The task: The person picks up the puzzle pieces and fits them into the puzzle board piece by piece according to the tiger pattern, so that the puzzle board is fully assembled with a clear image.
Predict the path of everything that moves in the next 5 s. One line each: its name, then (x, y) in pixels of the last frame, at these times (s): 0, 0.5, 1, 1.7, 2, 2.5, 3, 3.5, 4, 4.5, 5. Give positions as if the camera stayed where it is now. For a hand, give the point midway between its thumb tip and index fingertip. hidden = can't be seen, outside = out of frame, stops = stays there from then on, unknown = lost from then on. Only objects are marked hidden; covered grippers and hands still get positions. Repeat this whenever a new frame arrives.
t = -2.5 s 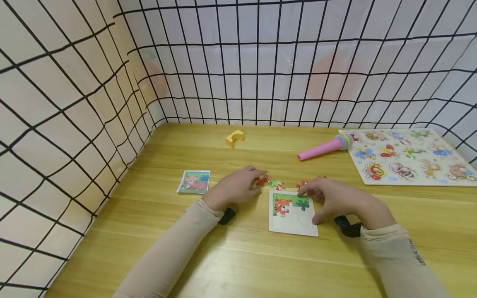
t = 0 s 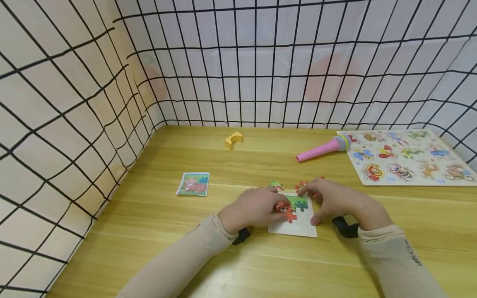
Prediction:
left hand: (291, 212) (291, 212) (292, 212) (290, 210) (282, 209) (277, 209) unknown
right hand: (306, 210) (305, 209) (306, 210) (306, 209) (310, 204) (326, 193) (325, 182) (326, 183) (326, 186) (328, 188) (323, 185)

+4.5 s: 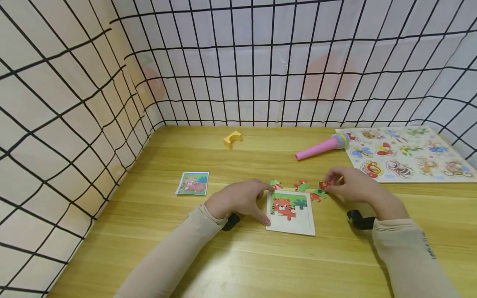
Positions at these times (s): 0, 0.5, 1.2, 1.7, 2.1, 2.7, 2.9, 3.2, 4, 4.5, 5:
orange and dark green puzzle piece: (323, 185) (321, 183) (313, 198) (302, 210) stops
right hand: (327, 186) (322, 183) (316, 193) (309, 205) (307, 207) stops

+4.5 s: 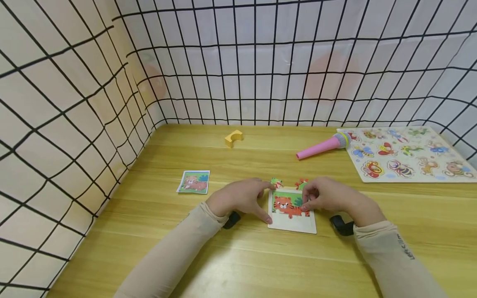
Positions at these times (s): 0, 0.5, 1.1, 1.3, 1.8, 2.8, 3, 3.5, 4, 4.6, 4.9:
green, white and orange puzzle piece: (277, 183) (276, 182) (266, 182) (265, 182) (262, 185) (279, 219) stops
left hand: (277, 205) (274, 188) (267, 185) (268, 184) (263, 187) (277, 221) (277, 220) (280, 218) (281, 216) (278, 209) (278, 208)
right hand: (306, 207) (306, 206) (306, 206) (306, 206) (305, 206) (306, 206) (306, 206) (306, 207) (311, 203) (311, 180) (306, 182)

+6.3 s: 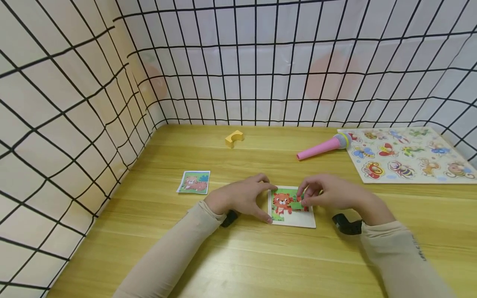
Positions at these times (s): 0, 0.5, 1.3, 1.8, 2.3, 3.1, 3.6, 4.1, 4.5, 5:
green and orange edge puzzle piece: (297, 204) (293, 214) (291, 215) stops
orange and green corner puzzle piece: (318, 196) (318, 196) (318, 196) (318, 196) (318, 196) (321, 195) (322, 195) (317, 197) (308, 208) (305, 215)
right hand: (303, 199) (300, 211) (294, 215) (295, 215) (315, 201) (320, 195) (322, 193) (320, 195) (313, 207) (308, 211)

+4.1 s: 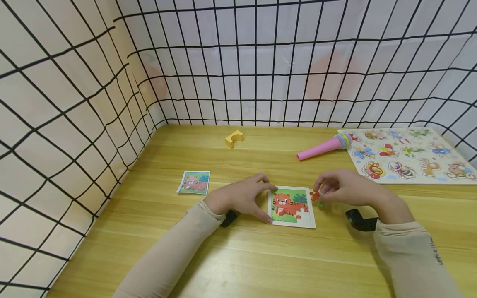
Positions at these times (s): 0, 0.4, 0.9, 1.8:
orange and green corner puzzle piece: (317, 198) (308, 209) (305, 216) (304, 218)
right hand: (320, 196) (313, 207) (308, 212) (304, 212)

